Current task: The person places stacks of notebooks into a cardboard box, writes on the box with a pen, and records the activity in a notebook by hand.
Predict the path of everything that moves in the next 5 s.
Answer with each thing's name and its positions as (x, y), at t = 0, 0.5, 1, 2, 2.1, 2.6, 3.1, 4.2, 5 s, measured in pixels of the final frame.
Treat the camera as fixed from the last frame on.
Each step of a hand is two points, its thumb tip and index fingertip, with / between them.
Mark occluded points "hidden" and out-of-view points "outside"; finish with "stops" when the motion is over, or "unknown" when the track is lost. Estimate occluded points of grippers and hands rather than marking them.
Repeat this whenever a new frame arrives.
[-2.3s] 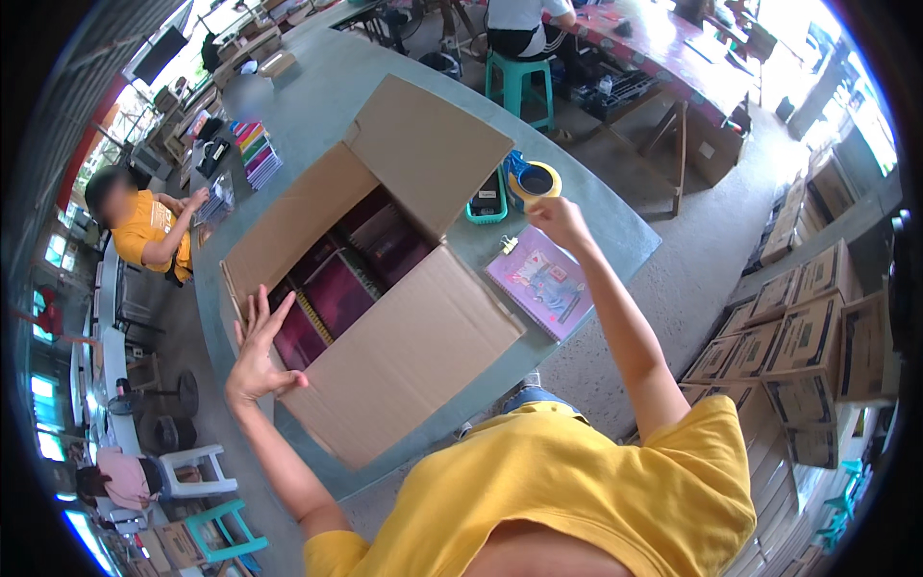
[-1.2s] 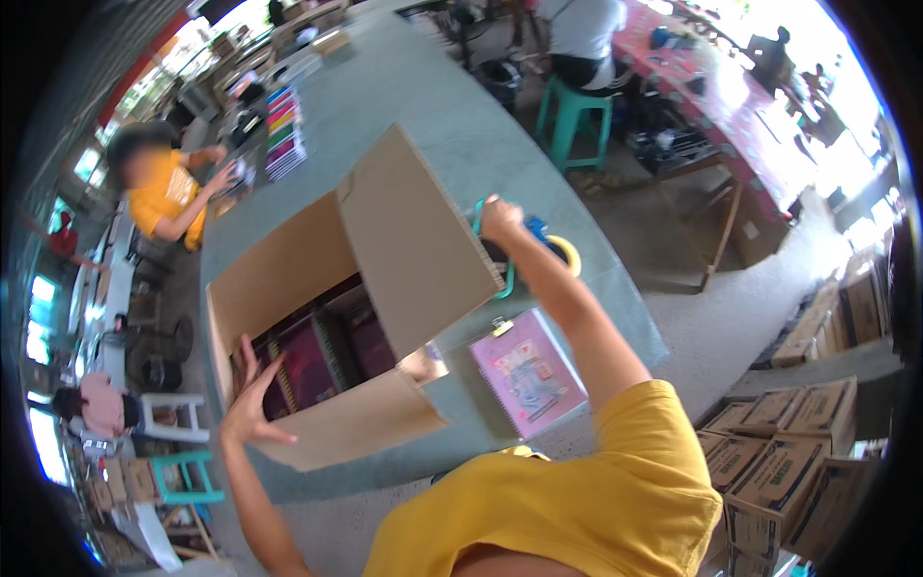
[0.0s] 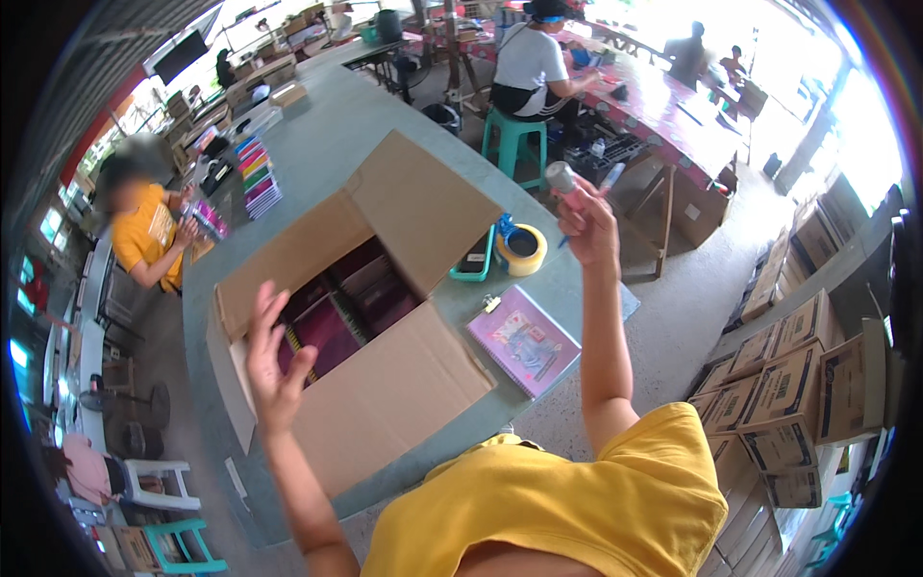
blue and pink pen: (603, 189) (394, 322) (190, 237) (187, 224) (185, 262) (210, 357) (238, 220) (231, 239) (234, 230)
small pink stamp: (567, 188) (355, 321) (209, 246) (197, 248) (198, 295) (215, 348) hidden hidden hidden
grey stamp cap: (558, 175) (336, 339) (263, 316) (253, 349) (230, 359) (218, 366) hidden hidden hidden
left hand: (318, 358)/(283, 295) (301, 333)/(351, 316) (249, 295)/(252, 300) (204, 339)/(236, 327) (177, 364)/(212, 337) (169, 363)/(199, 332) (263, 341)/(248, 321) (276, 361)/(261, 336) (277, 361)/(261, 338)
right hand: (581, 195)/(563, 174) (364, 330)/(342, 303) (195, 248)/(196, 235) (195, 259)/(193, 249) (191, 288)/(185, 279) (218, 356)/(198, 344) (209, 251)/(223, 255) (222, 265)/(231, 259) (212, 263)/(232, 254)

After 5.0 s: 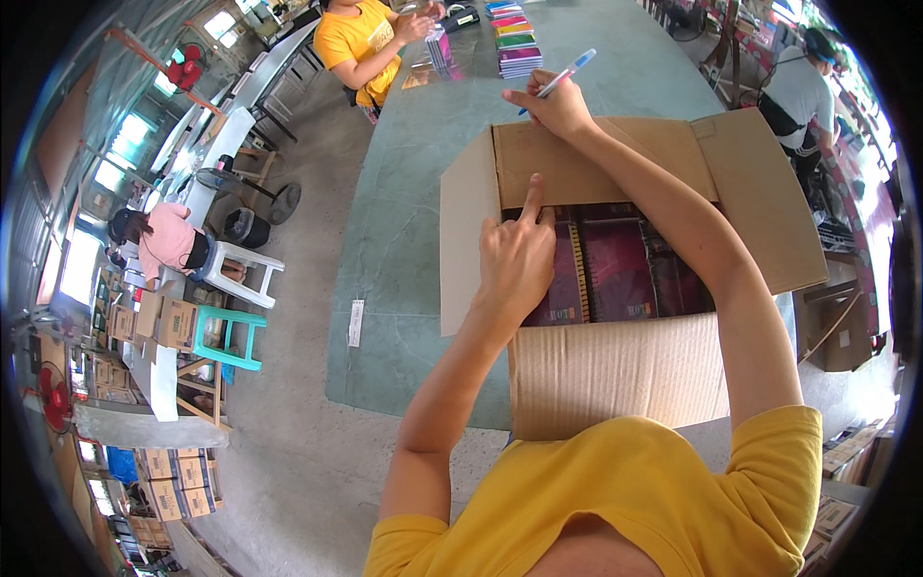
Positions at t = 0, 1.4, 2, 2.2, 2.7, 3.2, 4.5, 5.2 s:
blue and pink pen: (558, 81) (558, 86) (567, 92) (571, 95) (568, 92) (569, 92) (841, 423) (836, 366)
small pink stamp: hidden hidden hidden hidden hidden hidden (657, 205) (742, 237)
grey stamp cap: hidden hidden hidden hidden hidden hidden (692, 187) (750, 241)
left hand: (543, 251)/(541, 216) (544, 252)/(541, 218) (546, 252)/(543, 215) (544, 253)/(540, 219) (545, 252)/(541, 219) (545, 252)/(541, 219) (729, 201)/(718, 146) (753, 283)/(750, 256)
right hand: (506, 97)/(538, 103) (525, 106)/(541, 107) (535, 115)/(551, 115) (535, 112)/(552, 113) (539, 112)/(557, 114) (541, 111)/(558, 111) (835, 387)/(846, 376) (832, 356)/(814, 351)

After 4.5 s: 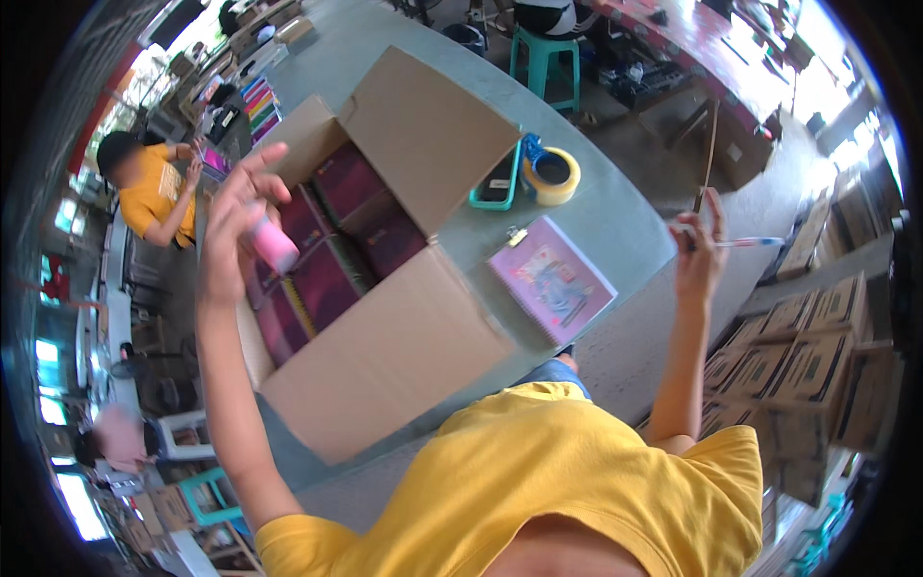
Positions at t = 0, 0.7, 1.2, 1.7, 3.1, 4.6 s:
blue and pink pen: (736, 242) (692, 190) (673, 189) (675, 216) (631, 201) hidden
small pink stamp: (273, 244) (494, 153) (494, 153) (494, 153) (494, 153) (523, 190)
grey stamp cap: (254, 224) (493, 153) (493, 153) (493, 153) (493, 153) hidden
pink spiral notebook: (552, 280) (552, 280) (536, 289) (569, 304) (596, 277) (542, 311)
teal plastic basket: (496, 176) (496, 176) (496, 176) (496, 176) (496, 176) (533, 212)
tape roll in blue dispenser: (551, 172) (551, 172) (551, 172) (551, 172) (551, 172) (590, 178)
left hand: (266, 213)/(276, 157) (527, 186)/(497, 167) (567, 293)/(549, 268) (540, 333)/(485, 326) (605, 292)/(565, 267) (520, 230)/(505, 239)
right hand: (691, 215)/(704, 191) (675, 184)/(649, 195) (657, 184)/(636, 199) (651, 200)/(643, 219) (604, 200)/(600, 201) (605, 166)/(588, 139)

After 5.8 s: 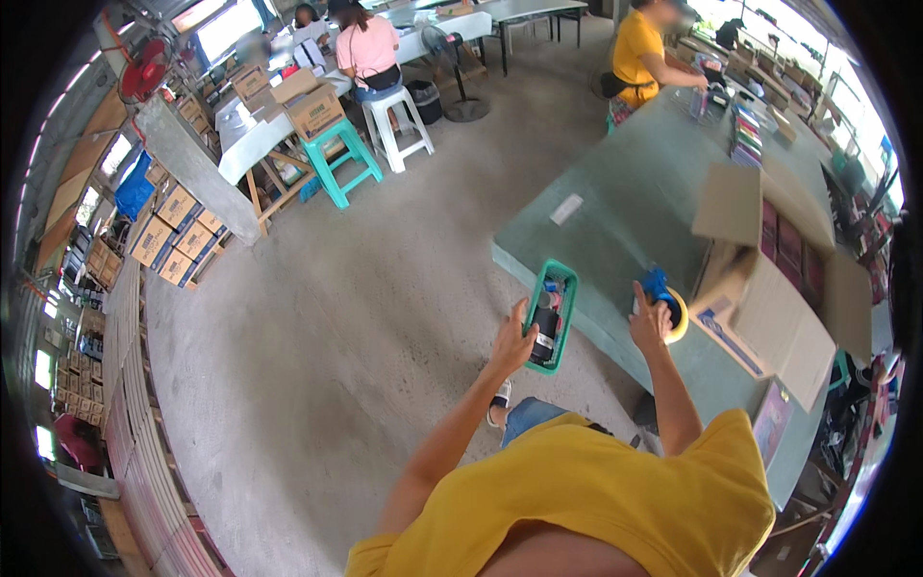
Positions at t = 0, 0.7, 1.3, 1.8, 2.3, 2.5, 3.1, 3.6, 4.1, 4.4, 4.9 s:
small pink stamp: (549, 300) (553, 167) hidden hidden hidden hidden hidden hidden hidden hidden hidden
teal plastic basket: (549, 316) (559, 195) (542, 171) hidden hidden hidden hidden hidden hidden hidden hidden
left hand: (537, 328)/(523, 301) (546, 216)/(541, 197) outside unknown
right hand: (632, 320)/(641, 285) (578, 204)/(590, 188) (551, 160)/(580, 135) (615, 170)/(636, 147) outside outside outside (511, 10)/(504, 9) (506, 4)/(502, 4) (493, 1)/(486, 1) (468, 11)/(460, 14)

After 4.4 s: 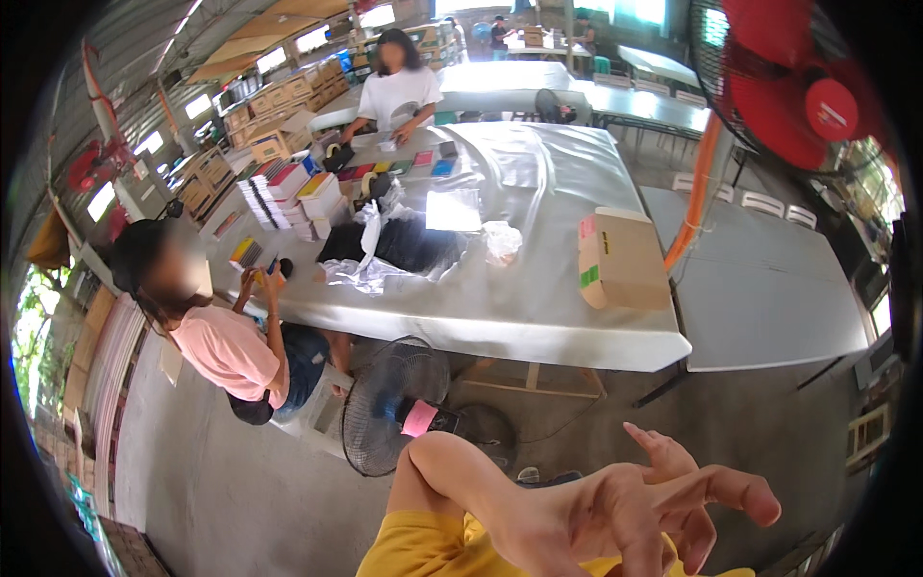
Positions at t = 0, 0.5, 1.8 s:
left hand: outside (517, 278)/(519, 309) (458, 301)/(432, 297)
right hand: (620, 476)/(629, 426) (562, 379)/(543, 355) (532, 323)/(521, 306)

